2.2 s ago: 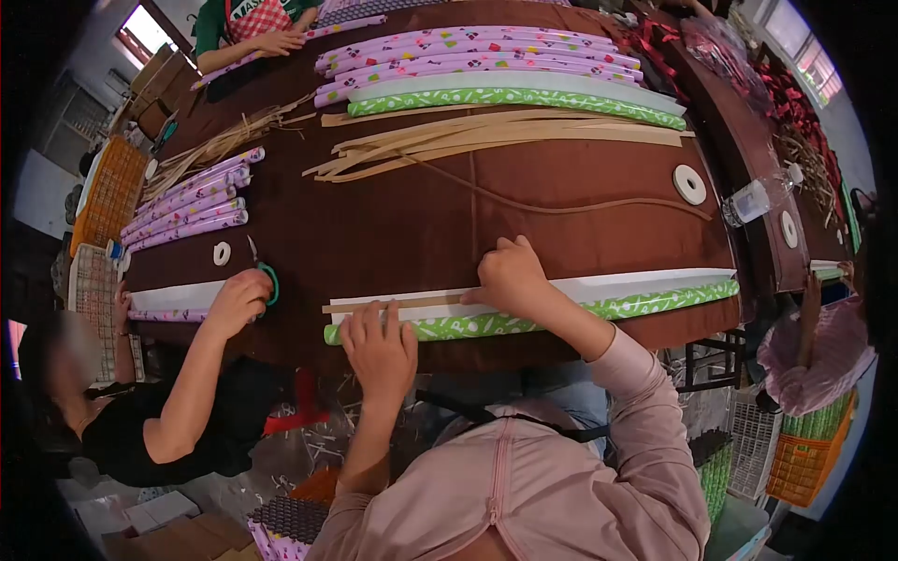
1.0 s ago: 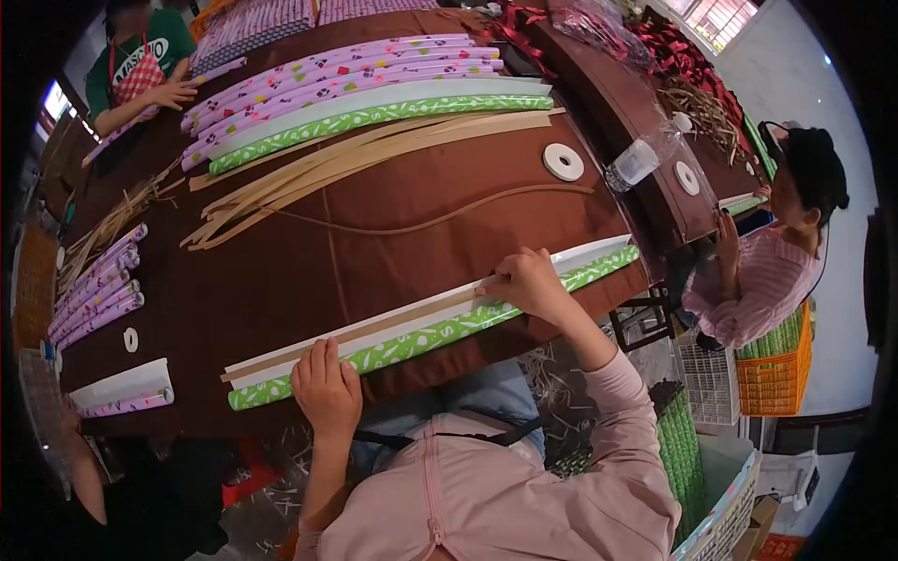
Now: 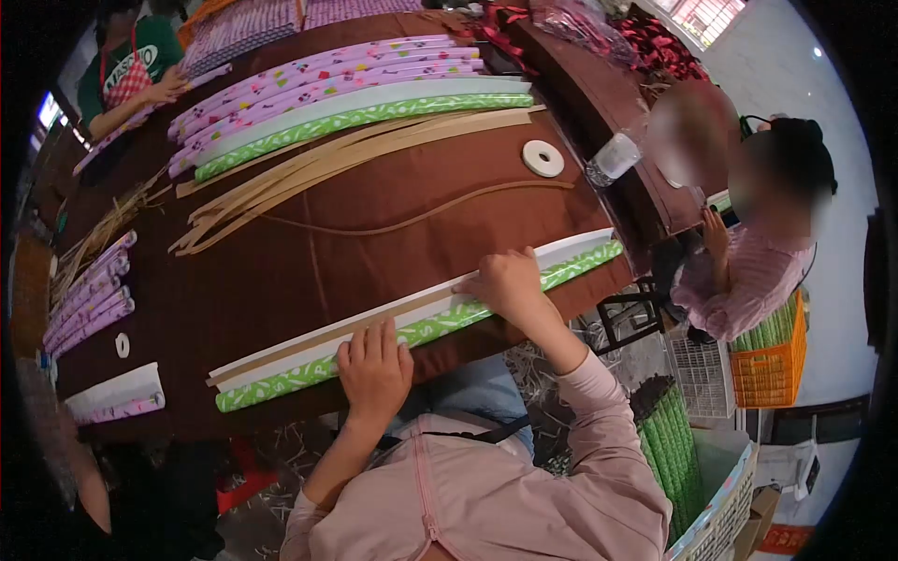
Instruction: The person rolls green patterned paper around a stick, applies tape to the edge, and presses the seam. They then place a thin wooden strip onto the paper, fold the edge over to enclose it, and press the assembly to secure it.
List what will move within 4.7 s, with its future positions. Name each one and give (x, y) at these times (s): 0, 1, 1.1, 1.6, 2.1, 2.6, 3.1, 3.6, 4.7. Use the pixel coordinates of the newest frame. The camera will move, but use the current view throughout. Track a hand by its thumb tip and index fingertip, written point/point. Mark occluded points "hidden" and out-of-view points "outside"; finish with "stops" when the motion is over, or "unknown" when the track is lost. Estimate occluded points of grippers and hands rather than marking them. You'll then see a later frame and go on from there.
green patterned paper roll: (432, 324) (467, 307) (466, 307) (467, 306) (468, 304) (427, 327) (405, 339) (426, 336) (475, 320)
thin wooden strip: (421, 302) (459, 291) (458, 292) (459, 290) (457, 287) (416, 303) (391, 325) hidden hidden
left hand: (398, 348)/(386, 322) (394, 345)/(384, 321) (395, 345)/(385, 321) (394, 346)/(384, 320) (394, 347)/(386, 322) (405, 352)/(390, 322) (405, 354)/(388, 336) (415, 364)/(402, 327) (414, 348)/(427, 316)
right hand: (460, 292)/(488, 282) (597, 236)/(606, 237) (595, 236)/(605, 237) (593, 238)/(604, 236) (605, 236)/(618, 227) (466, 300)/(458, 276) (459, 310)/(457, 304) (472, 328)/(452, 314) (623, 258)/(613, 266)

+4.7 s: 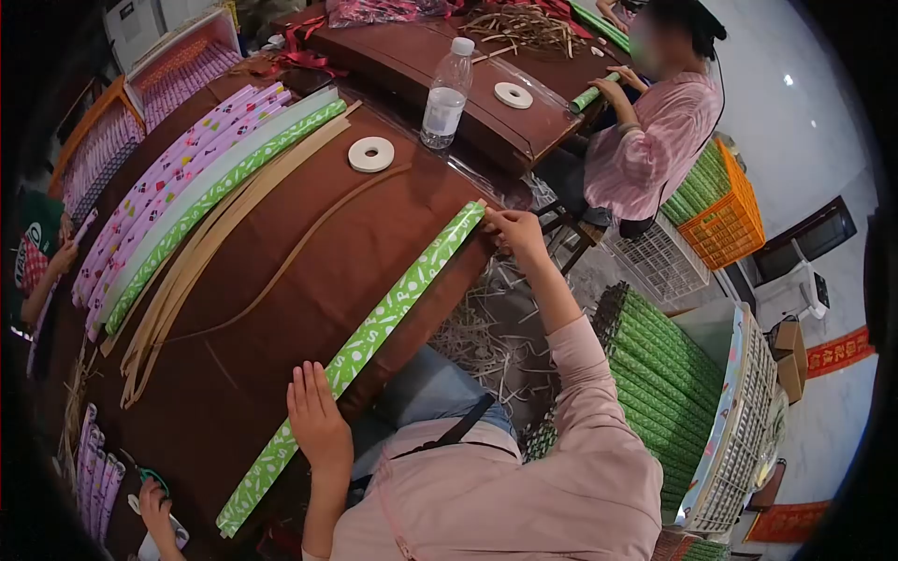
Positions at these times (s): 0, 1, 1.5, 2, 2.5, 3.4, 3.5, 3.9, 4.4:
green patterned paper roll: (362, 346) (348, 346) (344, 356) (343, 354) (357, 345) (351, 349) (353, 349) (351, 349) (341, 364)
right hand: (488, 208)/(485, 220) (502, 227)/(482, 229) (418, 273)/(416, 303) (425, 291)/(416, 304) (504, 244)/(498, 245) (505, 219)/(511, 223) (508, 216)/(510, 218) (491, 221)/(496, 225) (489, 216)/(489, 226)

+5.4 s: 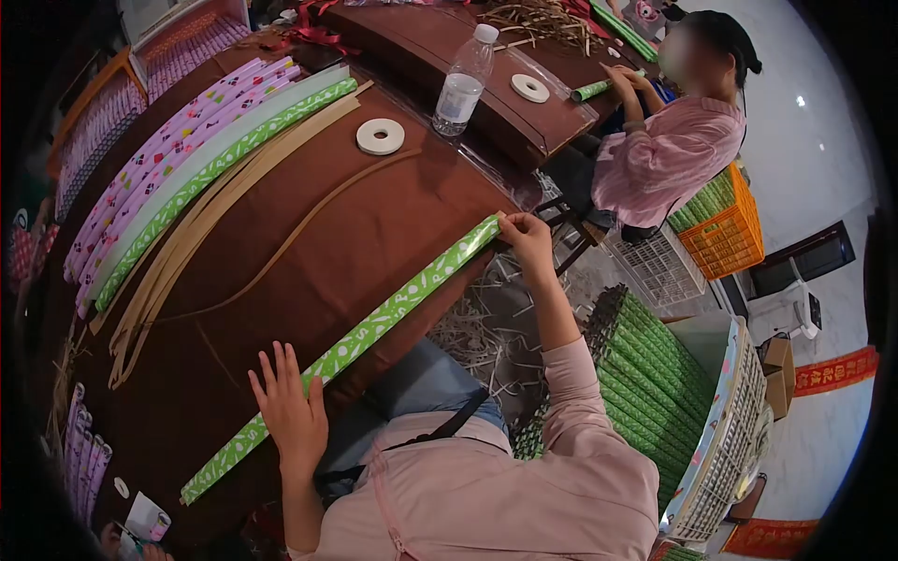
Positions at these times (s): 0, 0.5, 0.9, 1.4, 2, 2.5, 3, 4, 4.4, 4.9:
right hand: (499, 217)/(499, 221) (505, 221)/(504, 225) (487, 229)/(491, 215) (351, 380)/(322, 339) (408, 331)/(391, 281) (455, 284)/(464, 224) (511, 226)/(525, 198) (491, 226)/(501, 204) (503, 221)/(503, 205) (513, 204)/(522, 197)

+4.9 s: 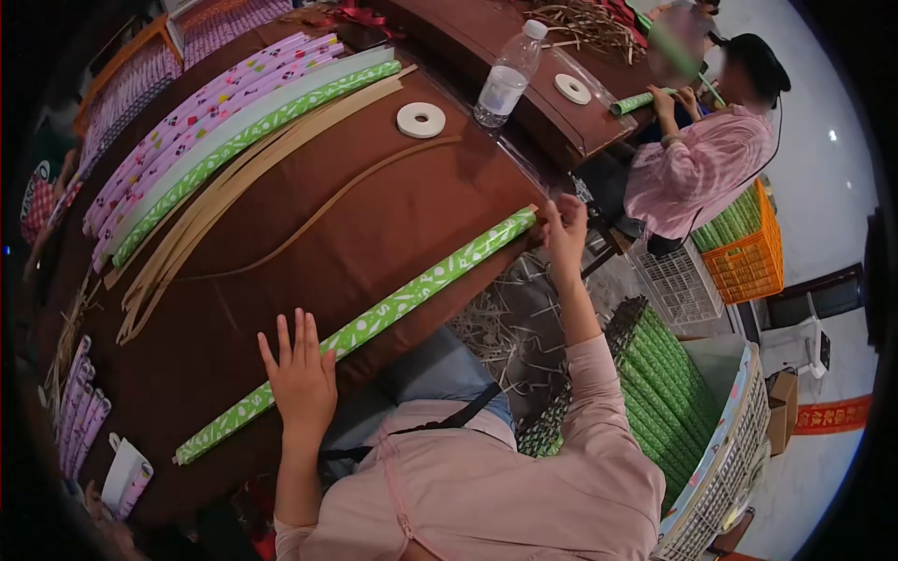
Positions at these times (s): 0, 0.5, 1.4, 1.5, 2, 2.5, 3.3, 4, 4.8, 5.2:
green patterned paper roll: (365, 327) (355, 333) (353, 331) (350, 332) (348, 334) (341, 338) (347, 338) (364, 322) (371, 318) (370, 317)
left hand: (327, 350)/(305, 317) (331, 352)/(306, 317) (338, 367)/(327, 323) (335, 362)/(312, 320) (330, 353)/(308, 317) (332, 357)/(310, 320) (338, 357)/(303, 318) (356, 324)/(327, 292) stops
right hand: (548, 201)/(557, 195) (445, 294)/(417, 258) (426, 309)/(388, 305) (425, 316)/(386, 311) (417, 314)/(371, 321) (393, 326)/(350, 339) (384, 376)/(338, 343) (421, 327)/(434, 256) (459, 274)/(493, 223) (408, 342)/(409, 282)

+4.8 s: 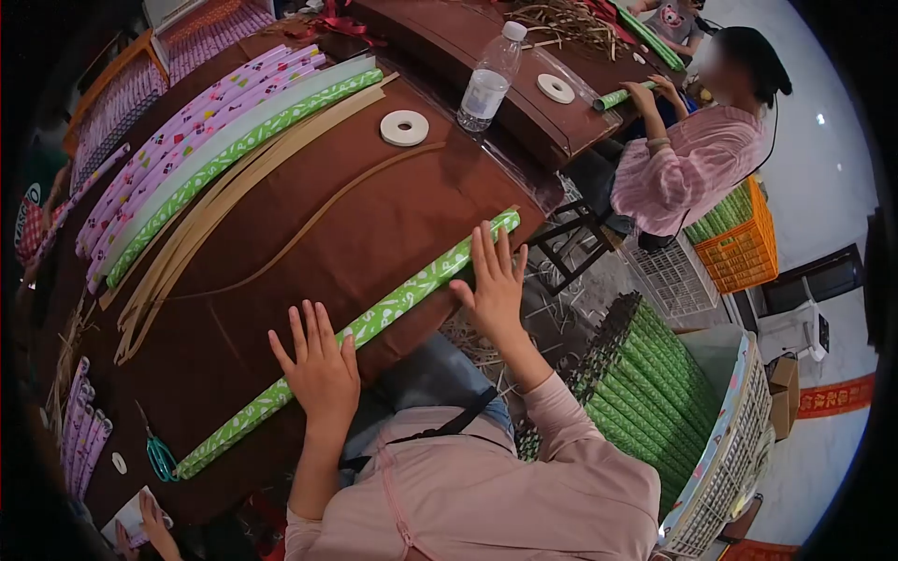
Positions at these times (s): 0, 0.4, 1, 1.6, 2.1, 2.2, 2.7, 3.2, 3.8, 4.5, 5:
green patterned paper roll: (362, 330) (361, 329) (362, 329) (368, 325) (366, 326) (368, 325) (369, 325) (372, 322) (337, 346) stops
right hand: (448, 281)/(479, 229) (400, 351)/(398, 292) (464, 284)/(492, 226) (435, 331)/(444, 273) (460, 323)/(458, 278) (454, 328)/(454, 277) (514, 261)/(545, 220) (510, 234)/(532, 201) (417, 262)/(428, 229) (418, 259)/(427, 231) (354, 376)/(337, 321)

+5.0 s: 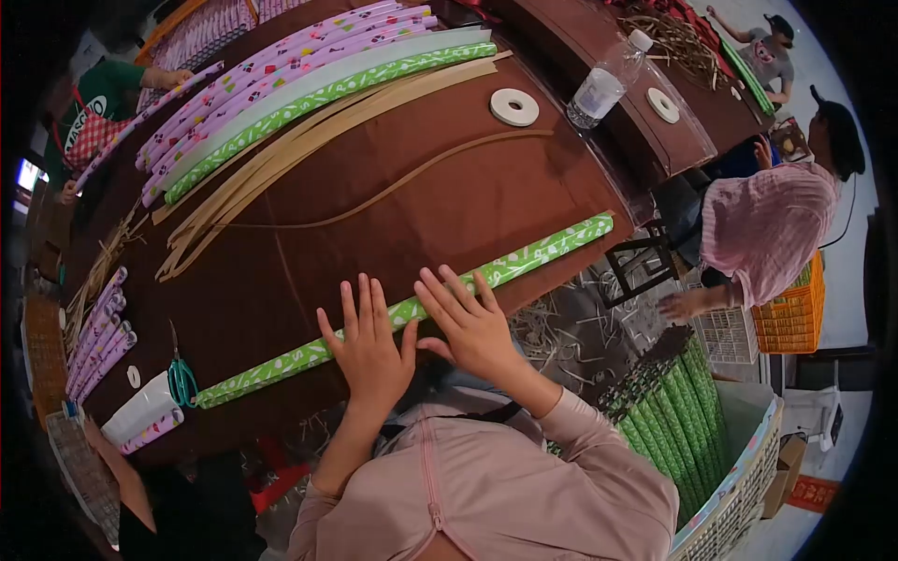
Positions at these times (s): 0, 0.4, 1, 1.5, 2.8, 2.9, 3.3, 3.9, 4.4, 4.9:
green patterned paper roll: (407, 311) (417, 305) (434, 299) (438, 296) (395, 312) (392, 316) (366, 332) (338, 346) (342, 343) (353, 337)
left hand: (410, 322)/(373, 281) (408, 319)/(371, 280) (405, 320)/(372, 279) (405, 318)/(372, 278) (326, 360)/(318, 333) (326, 363)/(317, 335) (273, 390)/(258, 368) (220, 401)/(214, 392) (229, 401)/(201, 389) (228, 403)/(199, 390)
right hand: (420, 344)/(418, 284) (461, 325)/(480, 263) (561, 256)/(595, 212) (518, 284)/(540, 224) (489, 284)/(474, 250) (437, 316)/(412, 280) (396, 335)/(361, 316) (364, 348)/(338, 338) (364, 347)/(336, 338) (333, 373)/(285, 346)

